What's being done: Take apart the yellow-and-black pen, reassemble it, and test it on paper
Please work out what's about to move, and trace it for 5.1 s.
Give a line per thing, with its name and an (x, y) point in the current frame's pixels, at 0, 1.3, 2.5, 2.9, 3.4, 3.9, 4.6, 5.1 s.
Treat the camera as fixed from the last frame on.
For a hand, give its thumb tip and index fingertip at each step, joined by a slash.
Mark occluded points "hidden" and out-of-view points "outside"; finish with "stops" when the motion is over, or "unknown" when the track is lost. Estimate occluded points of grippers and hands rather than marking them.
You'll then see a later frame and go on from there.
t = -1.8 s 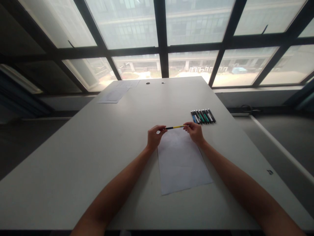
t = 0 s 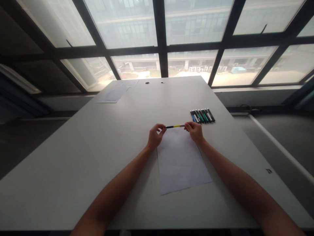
yellow-and-black pen: (177, 127) (176, 127) (178, 127) (180, 126) (191, 126) (189, 121) (187, 127) (189, 126)
left hand: (167, 128)/(165, 127) (163, 125)/(164, 134) (167, 129)/(167, 128) (170, 131)/(169, 131) (165, 127)/(169, 129) (174, 140)/(174, 134) (175, 142)/(175, 135) (175, 142)/(175, 135)
right hand: (185, 124)/(184, 126) (185, 124)/(184, 126) (187, 122)/(185, 126) (185, 122)/(181, 123) (205, 114)/(196, 124) (194, 117)/(186, 119) (181, 127)/(184, 130) (180, 129)/(186, 118)

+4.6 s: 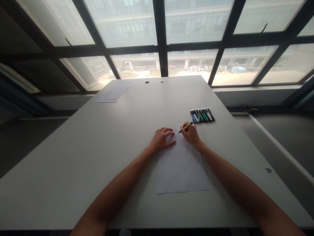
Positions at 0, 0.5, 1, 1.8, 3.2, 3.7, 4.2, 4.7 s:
yellow-and-black pen: (187, 127) (189, 126) (188, 125) (188, 123) (191, 121) (189, 114) (188, 117) (191, 119)
white sheet of paper: (181, 159) (181, 159) (181, 159) (181, 159) (181, 159) (179, 152) stops
left hand: (175, 142)/(175, 135) (175, 142)/(174, 134) (175, 141)/(175, 134) (175, 141)/(175, 134) (174, 139)/(174, 133) (171, 136)/(171, 131) (171, 136)/(171, 133) (158, 132)/(155, 122)
right hand: (180, 126)/(183, 130) (180, 129)/(186, 117) (177, 132)/(184, 116) (178, 132)/(184, 122) (188, 124)/(183, 124) (189, 119)/(190, 114) (188, 118)/(189, 117) (195, 131)/(196, 123)

